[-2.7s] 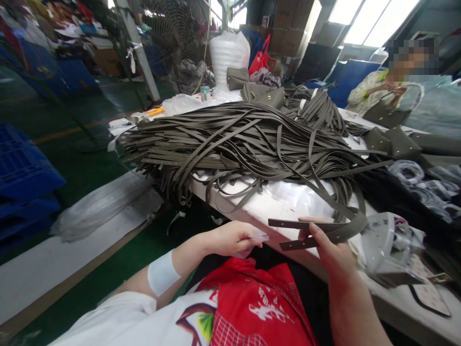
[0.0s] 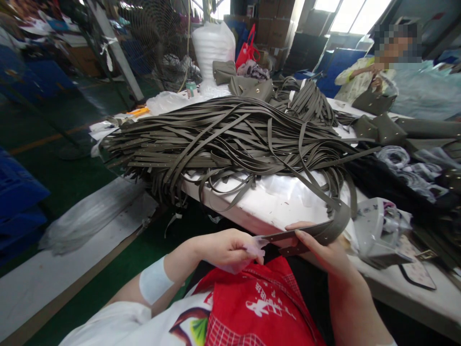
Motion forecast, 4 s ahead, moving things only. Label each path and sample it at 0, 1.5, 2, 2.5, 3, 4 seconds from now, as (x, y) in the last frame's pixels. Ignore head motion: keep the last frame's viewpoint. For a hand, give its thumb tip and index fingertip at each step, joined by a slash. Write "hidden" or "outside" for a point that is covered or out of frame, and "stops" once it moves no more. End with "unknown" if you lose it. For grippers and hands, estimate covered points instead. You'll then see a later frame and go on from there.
olive strap: (333, 229) (293, 212) (307, 225) (281, 207) (277, 203) (286, 207)
olive strap: (313, 231) (281, 206) (286, 203) (291, 188) (289, 177) (294, 182)
clear plastic sleeve: (252, 249) (245, 245) (250, 244) (245, 261) (234, 249) (212, 242)
left hand: (259, 259)/(264, 269) (261, 238)/(263, 250) (262, 250)/(262, 260) (270, 233)/(270, 249) (262, 227)/(265, 238) (259, 218)/(257, 236)
right hand: (297, 233)/(288, 229) (268, 223)/(266, 238) (328, 211)/(301, 216) (268, 217)/(254, 214) (269, 213)/(270, 208) (268, 207)/(272, 215)

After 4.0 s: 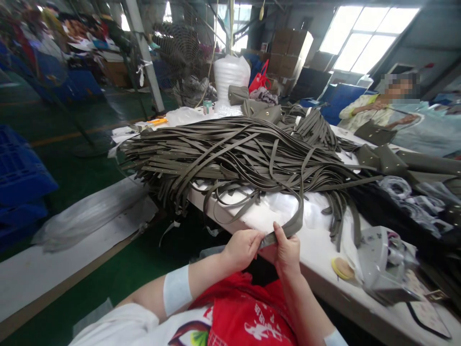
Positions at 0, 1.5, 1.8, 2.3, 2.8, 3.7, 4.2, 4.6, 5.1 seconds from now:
olive strap: (292, 226) (292, 222) (274, 235) (285, 221) (277, 233) (295, 217) (282, 222) (267, 199) (270, 216)
olive strap: (300, 202) (279, 204) (279, 232) (277, 208) (303, 210) (293, 205) (289, 207) (275, 186) (274, 212)
clear plastic sleeve: (216, 253) (254, 240) (241, 249) (252, 240) (257, 244) (265, 232) (263, 234) (251, 217) (254, 227)
left hand: (264, 234)/(261, 252) (259, 228)/(257, 244) (245, 238)/(240, 255) (254, 229)/(251, 242) (263, 230)/(261, 247) (267, 224)/(265, 241) (265, 226)/(260, 242) (251, 214)/(251, 227) (258, 215)/(257, 233)
right hand: (273, 224)/(276, 232) (269, 219)/(261, 228) (312, 206)/(306, 215) (270, 218)/(261, 229) (294, 214)/(283, 225) (274, 221)/(272, 231) unknown

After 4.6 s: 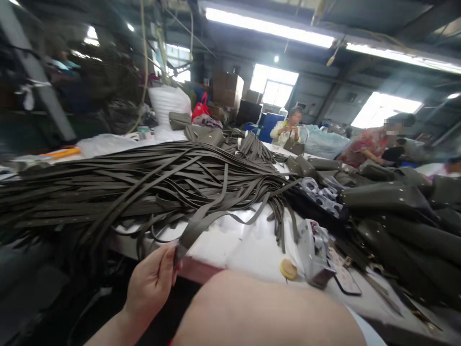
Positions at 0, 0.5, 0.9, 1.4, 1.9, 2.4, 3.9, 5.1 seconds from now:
olive strap: (198, 226) (201, 246) (214, 240) (218, 235) (241, 207) (270, 185) (308, 196) (262, 228)
olive strap: (205, 210) (204, 239) (216, 235) (220, 230) (244, 202) (275, 172) (319, 187) (239, 241)
clear plastic sleeve: (179, 254) (185, 265) (193, 266) (195, 262) (223, 223) (201, 263) (219, 271) (223, 268)
left hand: (177, 251)/(181, 266) (188, 249)/(191, 269) (194, 250)/(196, 274) (198, 246)/(198, 269) (224, 214)/(227, 238) (253, 188)/(254, 214) (299, 187)/(291, 212) (293, 213)/(277, 210)

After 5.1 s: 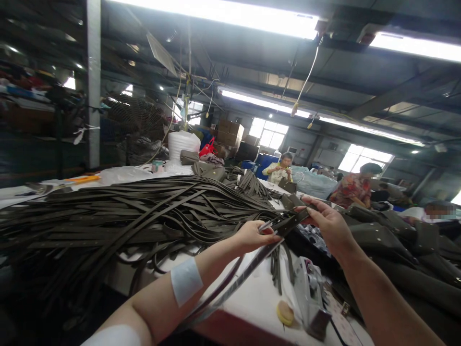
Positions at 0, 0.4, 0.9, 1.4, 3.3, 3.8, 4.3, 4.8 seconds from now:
olive strap: (259, 255) (245, 262) (247, 237) (219, 240) (108, 231) (226, 243) (215, 255) (259, 264)
olive strap: (241, 264) (240, 265) (234, 244) (216, 244) hidden (209, 220) stops
clear plastic sleeve: (227, 291) (218, 289) (220, 279) (195, 285) (108, 250) (136, 271) (179, 302) (252, 287)
left hand: (283, 241)/(271, 241) (278, 231)/(272, 241) (281, 184)/(276, 196) (268, 174)/(264, 185) (135, 135)/(137, 148) (222, 252)/(225, 257) (224, 250)/(222, 262) (239, 268)/(244, 267)
right hand: (304, 207)/(302, 200) (299, 209)/(300, 199) (287, 169)/(284, 177) (268, 170)/(261, 169) unknown

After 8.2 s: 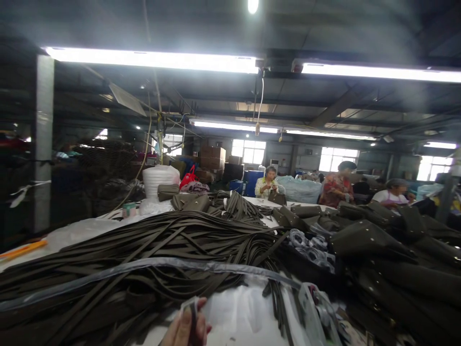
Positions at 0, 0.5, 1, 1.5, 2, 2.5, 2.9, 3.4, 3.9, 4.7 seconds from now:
olive strap: hidden hidden outside (200, 345) (192, 325) (184, 308) outside outside outside outside
clear plastic sleeve: hidden hidden outside (200, 345) (192, 325) (184, 308) outside outside outside outside

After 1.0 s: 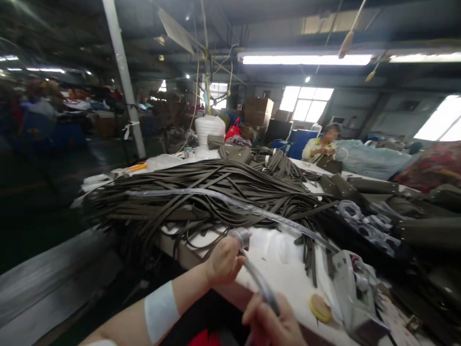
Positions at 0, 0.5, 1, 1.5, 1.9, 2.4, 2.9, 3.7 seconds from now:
olive strap: (246, 258) (242, 254) (236, 241) (231, 228) (245, 260) (238, 263) (236, 255) outside
clear plastic sleeve: (249, 261) (242, 254) (236, 241) (231, 228) (245, 260) (238, 263) (236, 255) outside
left hand: (249, 255)/(251, 247) (239, 236)/(251, 253) unknown

